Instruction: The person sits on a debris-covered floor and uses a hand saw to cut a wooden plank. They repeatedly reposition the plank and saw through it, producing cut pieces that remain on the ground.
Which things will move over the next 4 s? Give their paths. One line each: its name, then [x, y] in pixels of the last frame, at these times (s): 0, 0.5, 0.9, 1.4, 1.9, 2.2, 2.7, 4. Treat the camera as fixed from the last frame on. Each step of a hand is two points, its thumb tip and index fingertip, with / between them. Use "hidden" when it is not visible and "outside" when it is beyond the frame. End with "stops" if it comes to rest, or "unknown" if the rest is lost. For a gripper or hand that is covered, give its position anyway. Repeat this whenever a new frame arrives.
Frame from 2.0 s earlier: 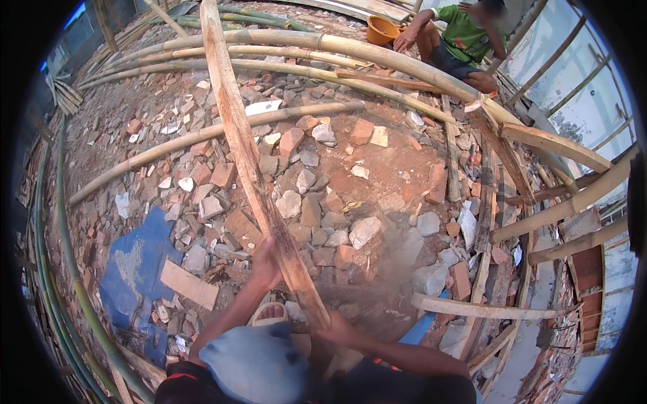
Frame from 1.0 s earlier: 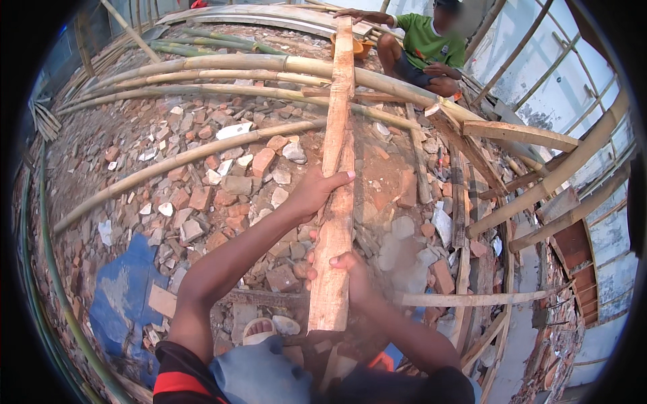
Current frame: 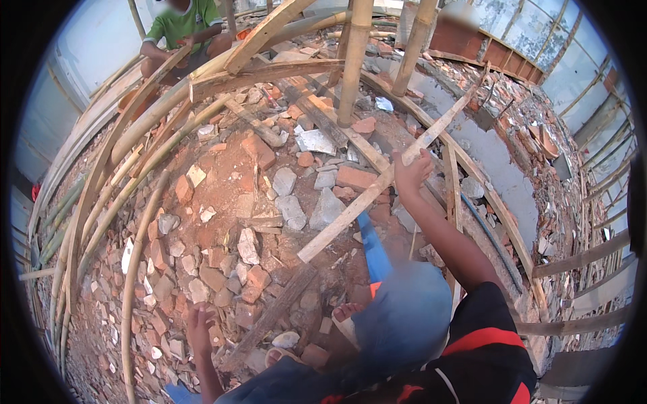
long pale wooden plank: [404, 160] [390, 159] [373, 162] [374, 171] [373, 177] [360, 180] [368, 186] [348, 201]
shorter wooden plank: [453, 207] [453, 207] [453, 207] [453, 207] [453, 207] [453, 207] [451, 254] [352, 228]
left hand: [199, 309]/[202, 305] [223, 275]/[217, 255] [245, 292]/[233, 272] [240, 302]/[241, 292] [244, 296]/[244, 288] [237, 290]/[236, 280] [249, 301]/[244, 288] [233, 313]/[214, 300]
right hand: [385, 153]/[404, 151] [372, 162]/[375, 173] [329, 185]/[326, 187] [314, 236]/[322, 234] [394, 288]/[398, 283] [414, 298]/[420, 293] [446, 288]/[456, 284] [424, 194]/[404, 180]

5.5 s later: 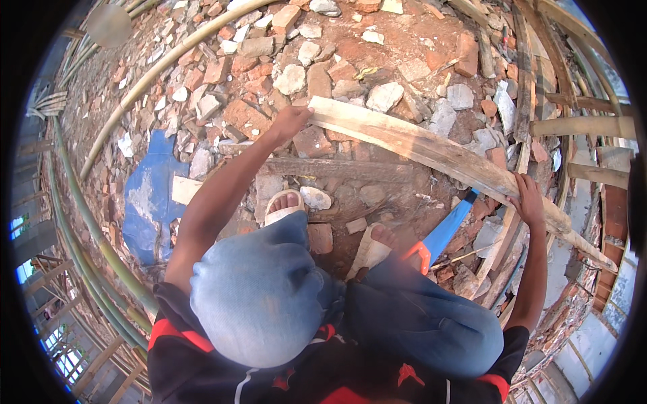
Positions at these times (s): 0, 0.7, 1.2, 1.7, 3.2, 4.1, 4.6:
long pale wooden plank: [450, 154] [498, 176] [488, 169] [502, 168] [506, 193] stops
shorter wooden plank: [420, 154] [489, 183] [476, 162] [499, 166] [513, 194] [529, 198] [536, 206]
hand saw with orange handle: [442, 234] [442, 234] [442, 234] [442, 234] [442, 234] [443, 237] [499, 305]
left hand: [311, 109]/[311, 115] [299, 104]/[300, 107] [288, 90]/[288, 86] [413, 135]/[432, 115] [493, 183]/[475, 158] [497, 184]/[480, 174] [496, 187]/[481, 179]
right hand: [509, 199]/[516, 171] [498, 198]/[511, 172] [487, 192]/[502, 164] [484, 185]/[499, 159] [492, 195]/[503, 170] [405, 285]/[412, 282] [475, 353]/[476, 351]

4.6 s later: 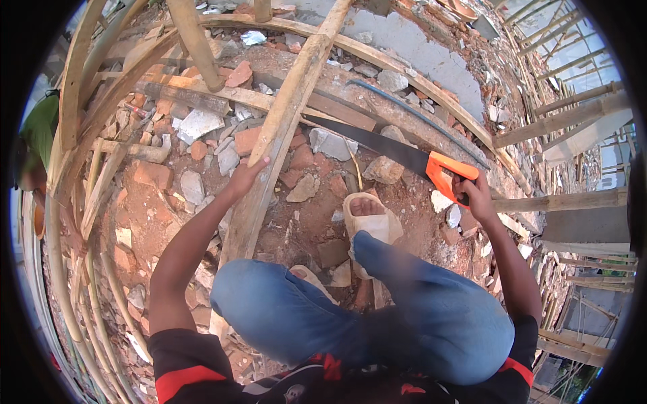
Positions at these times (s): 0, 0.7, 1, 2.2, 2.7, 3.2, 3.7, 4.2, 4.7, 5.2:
shorter wooden plank: [267, 149] [260, 148] [259, 155] [263, 173] [266, 165] [253, 160] [250, 161] [238, 151] [256, 123] [350, 134]
hand saw with orange handle: [404, 155] [393, 64] [395, 70] [360, 57] [369, 58] [341, 44] [342, 49] [420, 127] [412, 142] [416, 147]
left hand: [270, 158]/[268, 163] [261, 189]/[253, 190] [265, 196]/[252, 193] [271, 201]/[254, 201] [271, 198]/[253, 201] [268, 201]/[252, 203] [265, 199]/[249, 205] [263, 189]/[245, 177] [288, 171]/[266, 149] [359, 145]/[341, 135]
right hand: [461, 186]/[459, 183] [429, 79]/[434, 89] [432, 87]/[436, 94] [401, 77]/[403, 79] [399, 72]/[402, 76] [375, 67]/[373, 68] [376, 69]/[376, 72] [448, 169]/[451, 168] [433, 189]/[438, 189] [430, 193]/[435, 192]

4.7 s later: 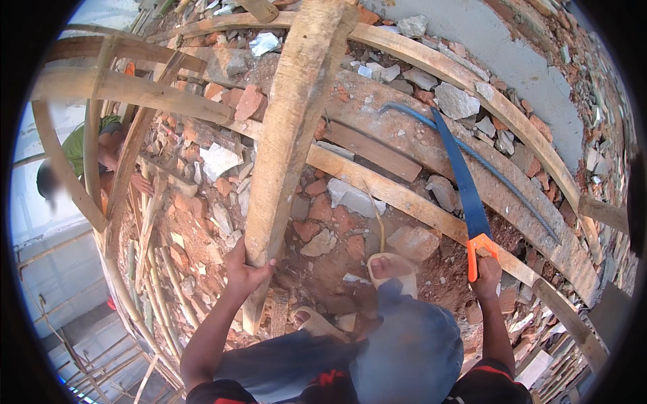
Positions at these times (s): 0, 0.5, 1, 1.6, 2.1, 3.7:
long pale wooden plank: [315, 116] [315, 116] [315, 116] [315, 116] [307, 176] [294, 257]
shorter wooden plank: [281, 151] [399, 159] [380, 159] [383, 190] stops
hand saw with orange handle: [468, 197] [473, 204] [472, 208] [465, 160] [470, 183] [431, 251]
left hand: [275, 260]/[257, 230] [377, 217]/[361, 195] [381, 179]/[361, 157] [448, 150]/[440, 144] [313, 220]/[271, 197] [273, 321]/[257, 312]
right hand: [474, 264]/[478, 268] [471, 266]/[475, 269] [462, 262]/[467, 259] [463, 242]/[467, 233] [453, 255]/[458, 243] [469, 298]/[480, 286]

